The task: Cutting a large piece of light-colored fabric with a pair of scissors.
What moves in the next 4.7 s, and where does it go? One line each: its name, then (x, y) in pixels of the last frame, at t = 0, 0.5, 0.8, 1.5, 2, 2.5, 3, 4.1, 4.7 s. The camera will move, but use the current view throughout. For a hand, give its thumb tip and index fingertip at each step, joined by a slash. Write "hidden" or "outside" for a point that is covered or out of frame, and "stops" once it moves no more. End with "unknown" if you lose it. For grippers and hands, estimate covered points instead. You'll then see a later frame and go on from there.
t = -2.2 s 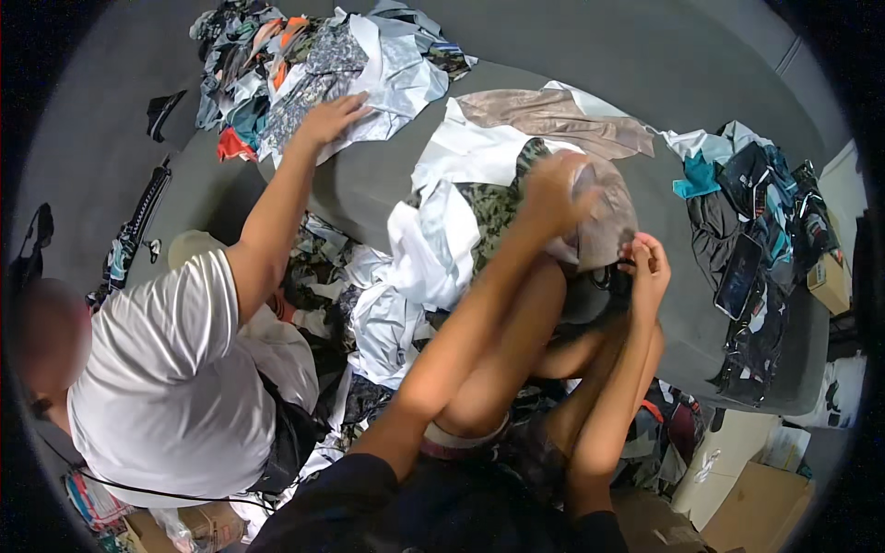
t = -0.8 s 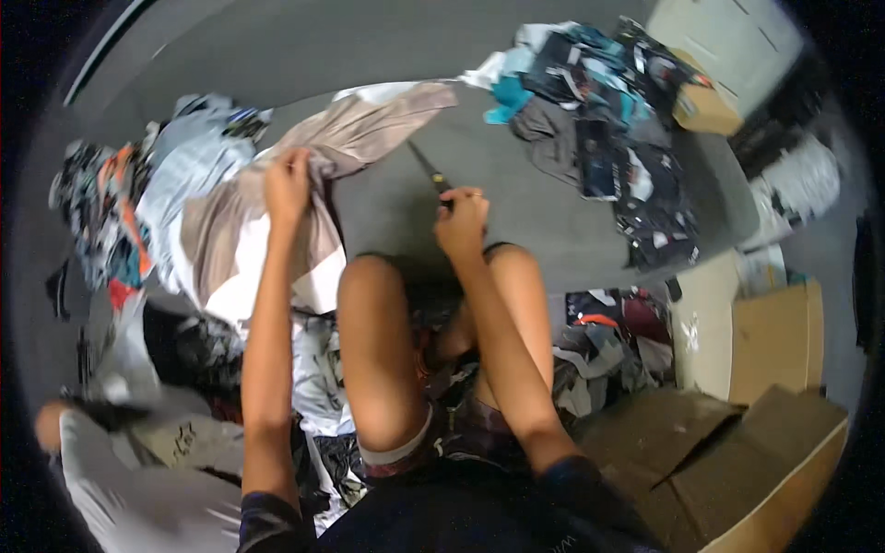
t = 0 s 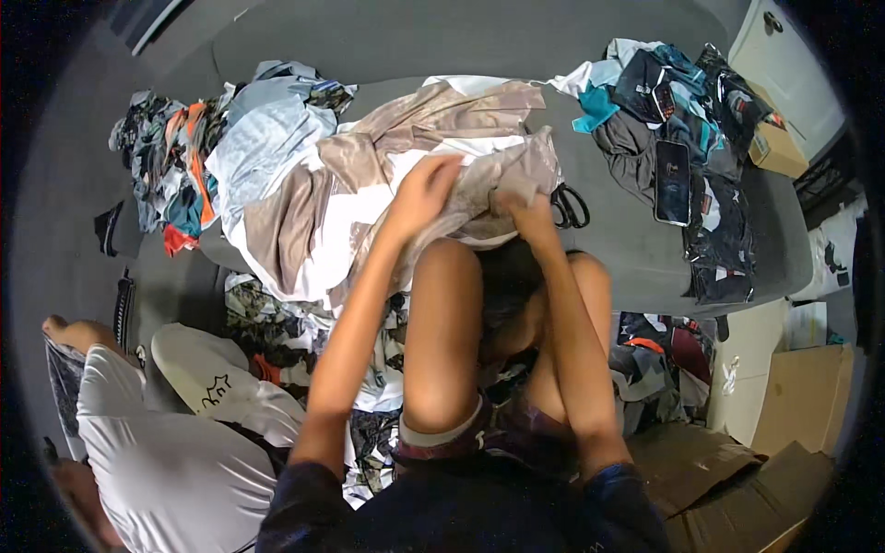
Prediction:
large beige and white printed fabric: (408, 180) (401, 194) (427, 149) (405, 175) (455, 240) (394, 13) (400, 53) (480, 189) (503, 192)
left hand: (455, 169)/(460, 163) (342, 260)/(341, 250) (310, 119)/(314, 116) (375, 266)/(371, 253) (329, 354)/(334, 301) unknown
right hand: (503, 192)/(504, 193) (606, 145)/(598, 140) (719, 94)/(722, 88) (513, 189)/(502, 176) (774, 297)/(783, 285) unknown

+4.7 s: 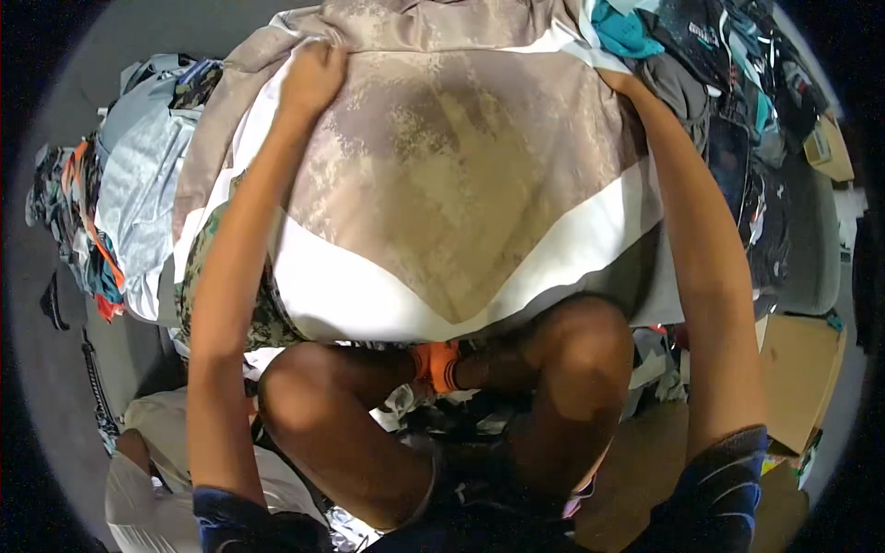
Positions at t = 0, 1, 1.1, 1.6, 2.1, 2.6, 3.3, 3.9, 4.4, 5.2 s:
large beige and white printed fabric: (449, 152) (373, 112) (402, 103) (365, 114) (365, 114) (365, 114) (366, 115) (361, 130) (358, 152) (358, 152)
black-handled scissors: (572, 233) (572, 233) (572, 233) (572, 233) (571, 250) (609, 437) (732, 429) (697, 492) (629, 515) (669, 398)
left hand: (347, 51)/(331, 49) (282, 183)/(269, 134) (267, 263)/(242, 211) (343, 275)/(317, 184) (337, 289)/(296, 232) (331, 291)/(290, 224) (636, 200)/(639, 163) (380, 292)/(289, 281) (415, 209)/(366, 128) (586, 305)/(626, 276)
right hand: (584, 57)/(580, 45) (546, 79)/(543, 55) (572, 106)/(574, 75) (561, 123)/(548, 94) (566, 237)/(577, 210) (614, 426)/(597, 400) (700, 352)/(639, 348) (670, 373)/(592, 367) (636, 381)/(563, 367) (684, 361)/(611, 360)

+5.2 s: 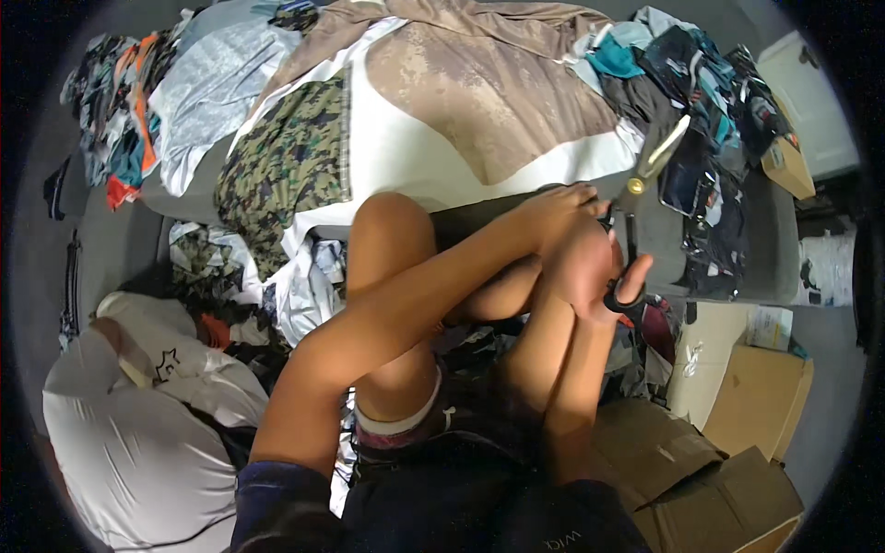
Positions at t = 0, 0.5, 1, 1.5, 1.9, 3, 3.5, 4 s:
black-handled scissors: (635, 188) (603, 187) (607, 193) (607, 197) (598, 190) (550, 152) (549, 159) (587, 179)
left hand: (581, 239)/(611, 215) (587, 182)/(602, 177) (584, 197)/(607, 184) (586, 198)/(605, 184) (580, 195)/(598, 181) (542, 158)/(561, 135) (554, 155)/(569, 132) (579, 185)/(602, 168)
right hand: (654, 255)/(600, 250) (622, 267)/(575, 265) (636, 274)/(576, 268) (636, 278)/(575, 271) (609, 272)/(571, 270) (520, 212)/(531, 202) (535, 203)/(547, 197) (582, 191)/(597, 182)

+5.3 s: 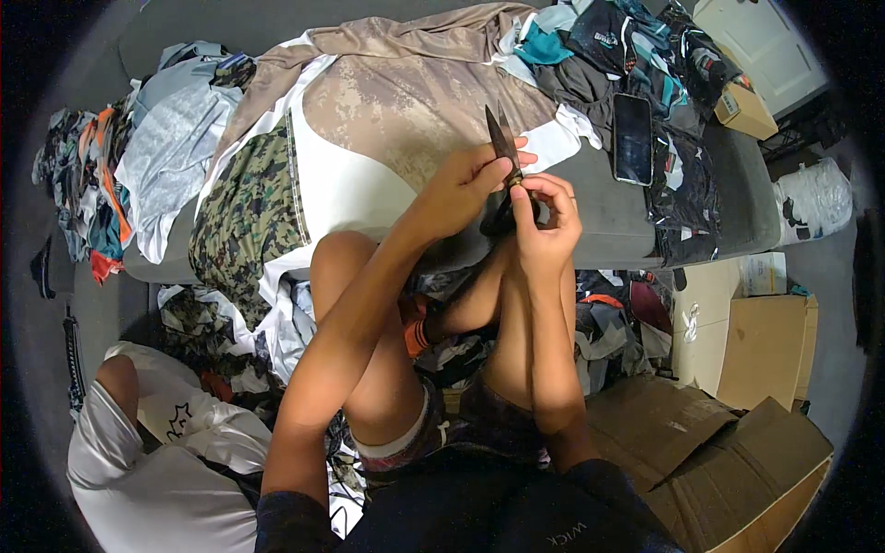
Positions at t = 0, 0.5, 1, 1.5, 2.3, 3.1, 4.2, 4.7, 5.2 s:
left hand: (509, 167)/(530, 163) (506, 162)/(523, 152) (504, 162)/(523, 153) (494, 151)/(506, 145) (496, 153)/(509, 153) (497, 150)/(511, 151) (495, 144)/(508, 144) (487, 142)/(502, 142) (487, 141)/(501, 142)
right hand: (519, 191)/(525, 188) (515, 192)/(521, 185) (515, 191)/(522, 186) (560, 179)/(572, 160) (613, 145)/(651, 143) (633, 137)/(648, 140) (640, 120)/(647, 143) (640, 128)/(644, 144) (637, 134)/(642, 143)

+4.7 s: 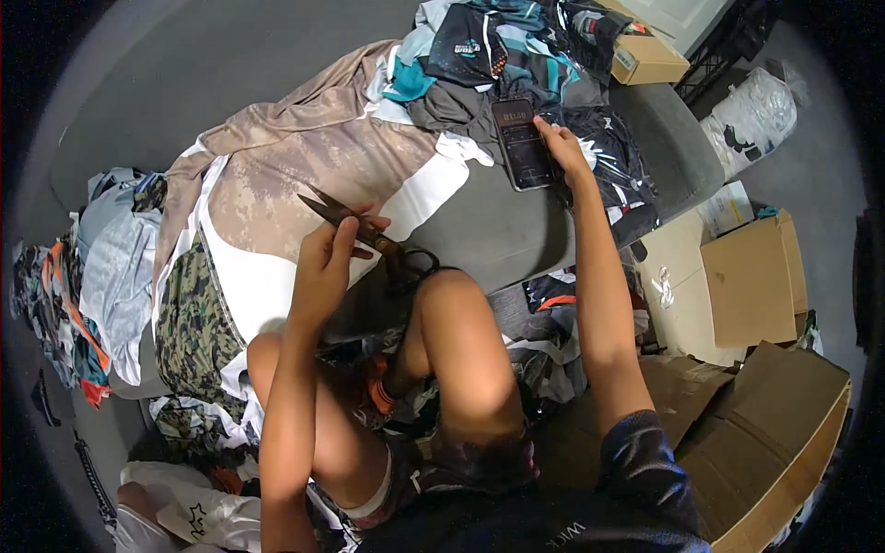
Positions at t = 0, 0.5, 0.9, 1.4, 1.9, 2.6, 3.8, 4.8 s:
black-handled scissors: (380, 243) (382, 241) (381, 242) (360, 226) (368, 243) (360, 259) (374, 253) (373, 254)
left hand: (351, 218)/(372, 207) (351, 217)/(373, 207) (352, 218)/(375, 209) (354, 221)/(370, 211) (345, 226)/(363, 202) (333, 232)/(354, 218) (366, 232)/(384, 235) (357, 223)/(374, 219)
right hand: (536, 123)/(546, 137) (534, 130)/(544, 137) (543, 126)/(552, 132) (385, 238)/(397, 203) (369, 259)/(369, 245) (358, 279)/(351, 263) (549, 135)/(555, 140) (549, 131)/(548, 137)

